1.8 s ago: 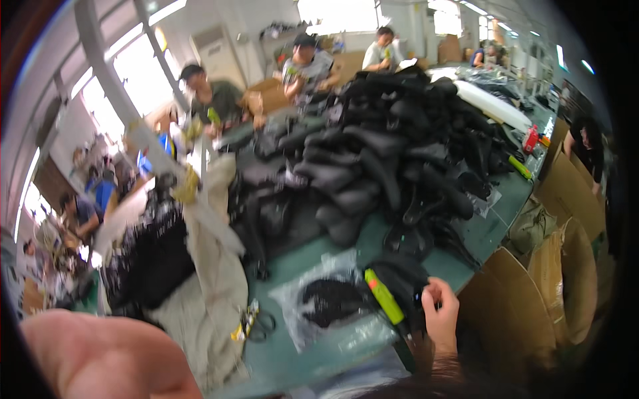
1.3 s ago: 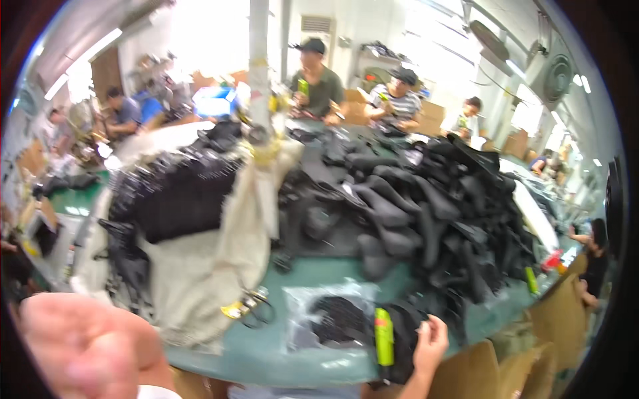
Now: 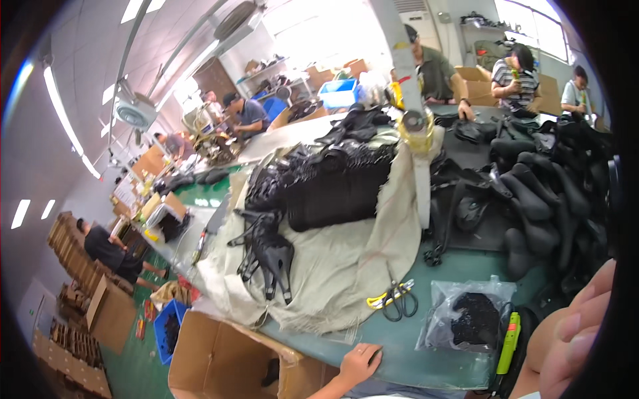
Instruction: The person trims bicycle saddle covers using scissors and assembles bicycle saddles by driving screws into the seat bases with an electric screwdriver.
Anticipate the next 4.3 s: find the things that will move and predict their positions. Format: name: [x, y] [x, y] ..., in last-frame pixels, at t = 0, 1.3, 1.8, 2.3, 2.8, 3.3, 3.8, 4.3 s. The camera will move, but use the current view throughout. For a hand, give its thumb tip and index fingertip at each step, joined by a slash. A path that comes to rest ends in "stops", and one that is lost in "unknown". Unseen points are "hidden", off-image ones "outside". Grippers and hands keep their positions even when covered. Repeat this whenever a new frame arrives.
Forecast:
black bicycle saddle with green dot: [550, 305] [550, 305] [550, 305] [550, 305] [550, 305] [554, 297] [550, 325] [430, 384]
black waist bag with straps: [525, 334] [525, 334] [530, 342] [531, 319] [533, 326] stops
left hand: [380, 351]/[380, 346] [382, 355]/[384, 348] [420, 351]/[426, 347] [430, 349]/[431, 345] [423, 348]/[423, 344] [418, 355]/[423, 349] [433, 365]/[442, 356] [398, 377]/[432, 351]

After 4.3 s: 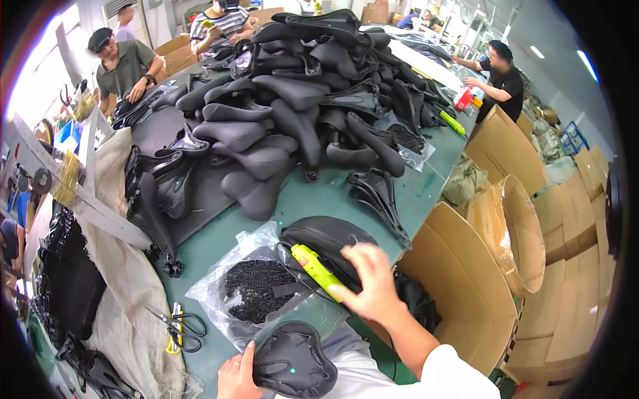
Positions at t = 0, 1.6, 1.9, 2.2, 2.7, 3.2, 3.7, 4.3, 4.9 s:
black bicycle saddle with green dot: [291, 361] [280, 353] [280, 353] [280, 353] [277, 371] outside [222, 375] [231, 363] [229, 361]
black-handled scissors: [181, 327] [181, 327] [181, 327] [181, 327] [182, 319] [204, 325] [310, 327] [335, 367] [320, 376]
left hand: [261, 380]/[252, 343] outside/[194, 397] unknown
right hand: [334, 292]/[348, 255] [366, 245]/[377, 218] [361, 257]/[369, 232] [339, 281]/[345, 257] [202, 330]/[181, 310] [209, 341]/[186, 300] [299, 343]/[289, 328] [332, 371]/[323, 379] [318, 375]/[313, 390]

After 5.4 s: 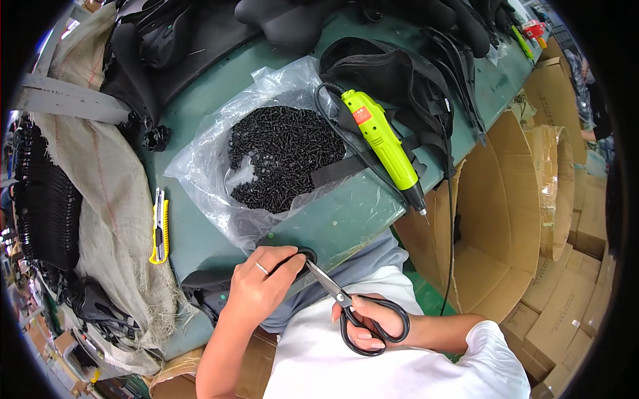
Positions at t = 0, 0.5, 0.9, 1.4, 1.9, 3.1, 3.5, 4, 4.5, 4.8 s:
black bicycle saddle with green dot: [230, 284] [234, 280] [236, 281] [237, 281] [238, 280] [245, 282] [246, 281] [249, 274] [244, 279] [241, 282]
black-handled scissors: [351, 306] [352, 307] [351, 309] [350, 306] [350, 305] [372, 300] [355, 308] [353, 299] [356, 291] [358, 286]
left hand: [294, 267]/[299, 260] [291, 270]/[303, 258] [291, 270]/[301, 256] [289, 268]/[299, 255] [291, 261]/[297, 254] [297, 262]/[299, 257] [293, 262]/[293, 259] [291, 262]/[285, 261] [294, 258]/[287, 254] [296, 261]/[292, 250]
right hand: [354, 297]/[334, 320] [352, 305]/[333, 322] [350, 303]/[330, 323] [346, 299]/[334, 325] [347, 297]/[331, 323] [363, 300]/[348, 318] [344, 310]/[334, 327] [335, 296]/[327, 321] [331, 299]/[334, 320] [345, 290]/[337, 305]

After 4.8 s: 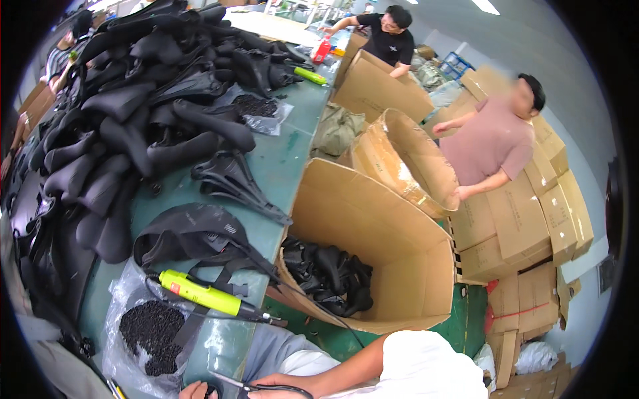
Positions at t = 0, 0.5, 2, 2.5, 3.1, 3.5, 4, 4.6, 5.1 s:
black-handled scissors: [258, 389] [282, 392] [284, 398] [280, 398] [279, 398] [286, 398] [279, 398] [284, 386] [269, 362]
left hand: [211, 393]/[204, 388] [217, 395]/[213, 391] outside/[213, 397] outside outside outside outside outside outside
right hand: [252, 396]/outside outside outside [257, 396]/outside [252, 395]/outside outside [254, 396]/outside [266, 392]/outside [254, 378]/[253, 385]

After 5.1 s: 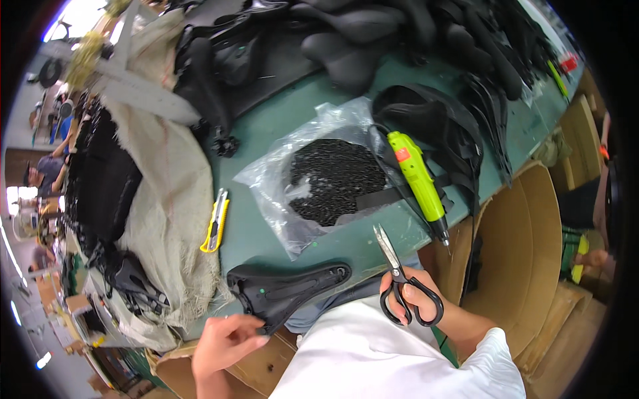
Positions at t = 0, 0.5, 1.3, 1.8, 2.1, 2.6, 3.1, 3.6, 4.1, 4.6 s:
black bicycle saddle with green dot: [278, 289] [280, 295] [320, 291] [359, 267] [360, 257] [350, 261] [351, 295] [388, 276] stops
black-handled scissors: [402, 281] [268, 222] [205, 214] stops
lime green electric screwdriver: [418, 182] [418, 182] [413, 169] [558, 281] [557, 270] [574, 305] [406, 246] [340, 289] [325, 296] [321, 285]
large open cardboard box of saddles: [501, 249] [501, 249] [501, 249] [501, 249] [501, 249] [501, 249] [501, 249] [501, 249] [522, 275] [522, 269]
left hand: [268, 339]/[261, 326] [319, 298]/[321, 280] [272, 301]/[244, 280] [330, 301]/[315, 267] [332, 291]/[318, 257] [332, 301]/[318, 245] [424, 292]/[402, 227] [395, 290]/[392, 254] [377, 289]/[379, 256] [369, 273]/[377, 239]
right hand: [402, 289]/[385, 293] [276, 253]/[251, 227] [411, 192]/[429, 145] [538, 325]/[582, 253] [554, 291]/[568, 217] [581, 331]/[599, 267] [398, 266]/[460, 213] [479, 255]/[479, 248] [451, 230]/[455, 214] [468, 242]/[467, 244]

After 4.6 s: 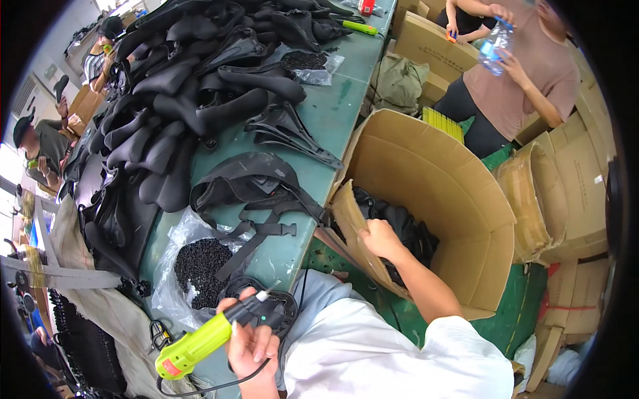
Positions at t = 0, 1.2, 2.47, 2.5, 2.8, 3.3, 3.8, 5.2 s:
lime green electric screwdriver: [204, 341] [129, 261] [271, 157] [279, 156] [227, 14] [219, 34] [265, 287] [290, 166]
large open cardboard box of saddles: [419, 209] [462, 193] [472, 203] [471, 203] [464, 202] [470, 212] [479, 229] [478, 227]
left hand: [229, 321]/[226, 296] [165, 158]/[150, 128] [226, 89]/[278, 74] [228, 76]/[292, 63] [452, 98]/[497, 92] outside [227, 257]/[232, 242] [248, 138]/[268, 117]
right hand: [360, 231]/[365, 231] [416, 230]/[421, 233] [405, 245]/[409, 249] [404, 246]/[409, 250] [401, 246]/[406, 249] [398, 247]/[402, 249] [393, 251]/[396, 252] [388, 255]/[389, 255]

